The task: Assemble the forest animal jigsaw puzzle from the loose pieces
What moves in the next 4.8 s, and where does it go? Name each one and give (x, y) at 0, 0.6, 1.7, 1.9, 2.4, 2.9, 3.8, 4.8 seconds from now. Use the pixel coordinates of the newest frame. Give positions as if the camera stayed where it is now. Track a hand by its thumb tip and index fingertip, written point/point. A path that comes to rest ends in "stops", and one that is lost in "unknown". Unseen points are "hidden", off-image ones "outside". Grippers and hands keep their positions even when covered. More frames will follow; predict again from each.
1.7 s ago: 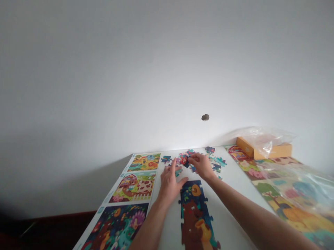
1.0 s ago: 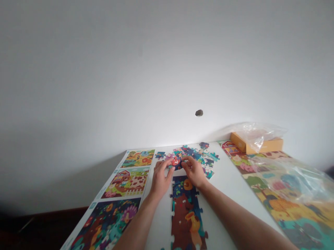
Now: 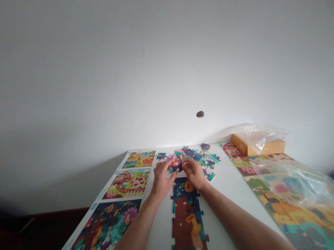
red and navy puzzle piece: (176, 164) (175, 164) (169, 164) (169, 164) (169, 164) (168, 164) (168, 165) hidden
left hand: (175, 170)/(175, 160) (173, 170)/(174, 159) (168, 170)/(168, 160) (168, 170)/(168, 160) (168, 169)/(167, 159) (167, 169)/(166, 160) (167, 171)/(165, 161) (172, 173)/(177, 169)
right hand: (183, 165)/(181, 164) (183, 166)/(181, 164) (182, 171)/(181, 162) (180, 171)/(180, 164) (178, 174)/(177, 164) (176, 175)/(176, 167) (179, 172)/(176, 169) (184, 168)/(182, 160)

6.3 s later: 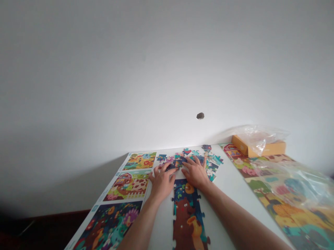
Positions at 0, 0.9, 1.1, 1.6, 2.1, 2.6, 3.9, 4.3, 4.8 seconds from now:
teal and pink puzzle piece: hidden hidden hidden hidden hidden hidden (194, 159) (179, 163) (178, 164)
left hand: (172, 175)/(177, 170) (172, 174)/(175, 168) (172, 174)/(176, 167) (172, 174)/(175, 167) (171, 175)/(174, 167) (170, 174)/(173, 166) (170, 174)/(174, 167) (173, 168)/(173, 159) (171, 167)/(172, 160)
right hand: (183, 169)/(182, 163) (182, 173)/(181, 167) (181, 172)/(179, 164) (189, 165)/(187, 163) (191, 166)/(189, 161) (184, 169)/(182, 167) (192, 161)/(194, 158) (181, 168)/(181, 156) (182, 169)/(180, 158)

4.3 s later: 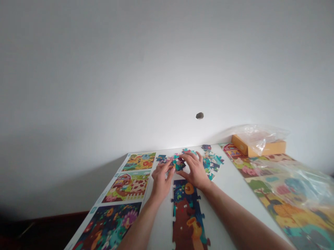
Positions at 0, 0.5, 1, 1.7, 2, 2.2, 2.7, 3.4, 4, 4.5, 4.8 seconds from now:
left hand: (173, 169)/(172, 160) (170, 167)/(172, 160) (170, 167)/(172, 160) (167, 174)/(171, 172) (168, 174)/(172, 172) stops
right hand: (180, 169)/(180, 157) (181, 170)/(179, 158) (180, 170)/(179, 160) (183, 164)/(189, 168) (181, 168)/(184, 169) (185, 165)/(185, 163) (196, 164)/(192, 159) (194, 163)/(198, 157) (194, 163)/(200, 157) (193, 162)/(198, 154) (193, 162)/(195, 156)

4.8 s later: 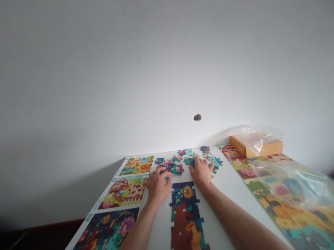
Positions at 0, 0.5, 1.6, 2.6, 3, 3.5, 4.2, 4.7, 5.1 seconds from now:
navy and teal puzzle piece: (190, 162) (177, 169) (174, 169) (168, 169) (167, 169) (167, 169) hidden hidden hidden
turquoise puzzle piece: hidden hidden hidden (187, 164) (186, 165) (184, 166) (176, 168) (172, 170) (172, 168)
left hand: (168, 178)/(172, 176) (173, 173)/(173, 164) (169, 172)/(170, 164) (171, 177)/(174, 173) (171, 178)/(174, 174) (172, 178)/(174, 170) (170, 172)/(173, 167) (168, 171)/(168, 169) (168, 171)/(169, 165)
right hand: (192, 165)/(194, 158) (177, 174)/(175, 162) (181, 168)/(177, 162) (189, 165)/(190, 164) (189, 167)/(187, 162) (186, 167)/(187, 163) (175, 177)/(175, 162) (176, 177)/(175, 167) (175, 177)/(175, 162)

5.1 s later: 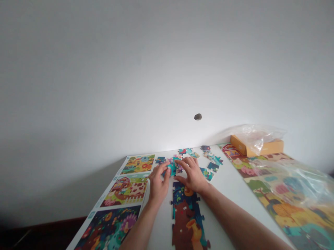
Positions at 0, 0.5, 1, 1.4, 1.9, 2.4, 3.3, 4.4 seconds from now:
dark blue puzzle piece: hidden hidden hidden hidden hidden (191, 167) (177, 168) (174, 165)
left hand: (169, 170)/(169, 164) (169, 171)/(169, 160) (169, 176)/(173, 171) (169, 177)/(174, 171) (169, 176)/(173, 171) (169, 177)/(174, 171) (170, 169)/(172, 166) (172, 170)/(170, 163)
right hand: (176, 176)/(175, 161) (177, 172)/(178, 159) (187, 164)/(193, 158) (189, 164)/(188, 156) (190, 167)/(192, 157) (191, 169)/(193, 157) (177, 176)/(176, 159) (180, 167)/(180, 159)

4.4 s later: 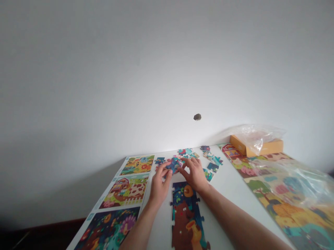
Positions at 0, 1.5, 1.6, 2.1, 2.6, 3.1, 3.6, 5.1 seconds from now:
left hand: (171, 171)/(170, 163) (171, 175)/(173, 171) (171, 175)/(173, 172) (171, 176)/(174, 173) (171, 176)/(175, 174) (171, 177)/(174, 173) (171, 177)/(175, 174) (169, 177)/(169, 169)
right hand: (180, 167)/(180, 160) (192, 162)/(201, 158) (191, 161)/(199, 158) (182, 168)/(183, 163) (185, 164)/(188, 161) (196, 164)/(193, 162) (195, 163)/(195, 161) (185, 168)/(183, 166)

